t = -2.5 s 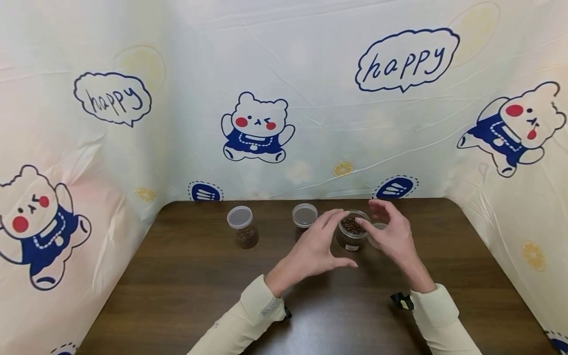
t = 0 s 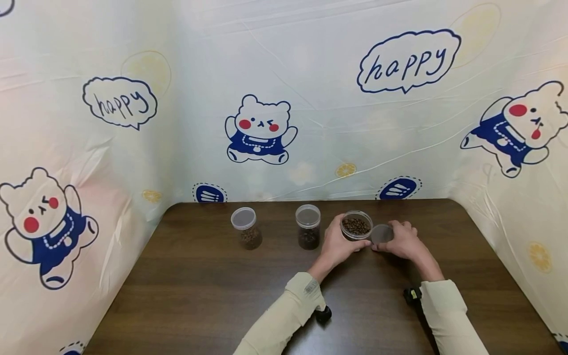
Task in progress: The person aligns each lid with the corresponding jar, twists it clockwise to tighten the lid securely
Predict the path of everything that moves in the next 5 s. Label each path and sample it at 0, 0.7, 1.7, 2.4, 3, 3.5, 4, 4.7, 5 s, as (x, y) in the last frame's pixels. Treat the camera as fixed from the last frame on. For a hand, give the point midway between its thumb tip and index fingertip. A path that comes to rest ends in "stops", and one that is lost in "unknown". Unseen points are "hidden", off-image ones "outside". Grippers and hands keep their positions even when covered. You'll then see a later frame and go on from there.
wide clear jar of coffee beans: (355, 231) (351, 243) (311, 269) (305, 272) stops
wide translucent plastic lid: (382, 236) (379, 241) (345, 273) (342, 279) (342, 276) (340, 270) (343, 268) (343, 256) (335, 255)
left hand: (350, 227) (348, 240) (308, 267) (301, 271) stops
right hand: (375, 236) (371, 242) (335, 276) (332, 284) (337, 279) (330, 270) (332, 267) (330, 257) (321, 257)

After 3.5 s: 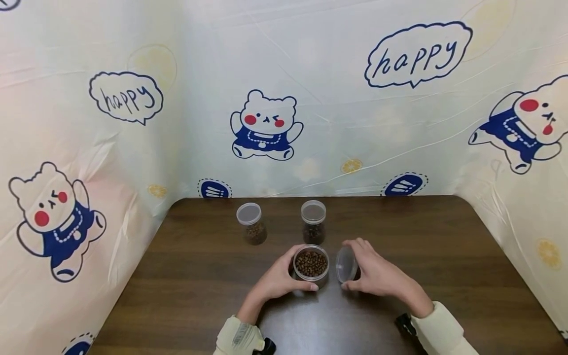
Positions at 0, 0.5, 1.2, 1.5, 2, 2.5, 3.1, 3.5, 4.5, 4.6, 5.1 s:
wide translucent plastic lid: (346, 265) (348, 263) (350, 252) (342, 251) (321, 255) (312, 262) stops
right hand: (335, 265) (337, 262) (335, 253) (327, 253) (307, 255) (298, 262) stops

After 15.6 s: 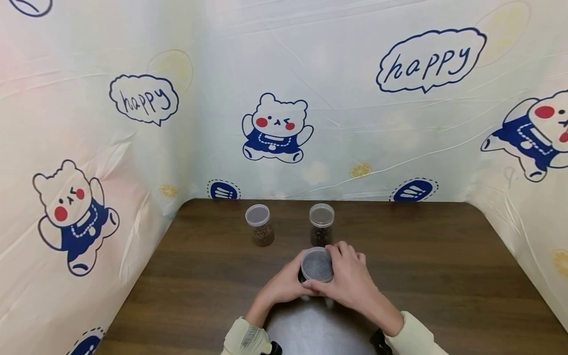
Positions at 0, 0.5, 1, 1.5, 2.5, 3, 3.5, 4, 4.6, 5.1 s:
wide clear jar of coffee beans: (316, 274) (318, 275) (316, 274) (316, 274) (319, 276) (324, 275) (338, 270) (357, 259) (375, 244) (385, 236)
wide translucent plastic lid: (318, 265) (320, 266) (318, 266) (317, 265) (319, 266) (324, 266) (339, 261) (359, 249) (377, 234) (387, 226)
left hand: (314, 269) (313, 267) (314, 270) (314, 270) (310, 272) (315, 271) (327, 265) (345, 253) (363, 238) (374, 230)
right hand: (308, 266) (306, 266) (307, 266) (308, 266) (312, 271) (316, 270) (333, 265) (352, 254) (373, 239) (383, 230)

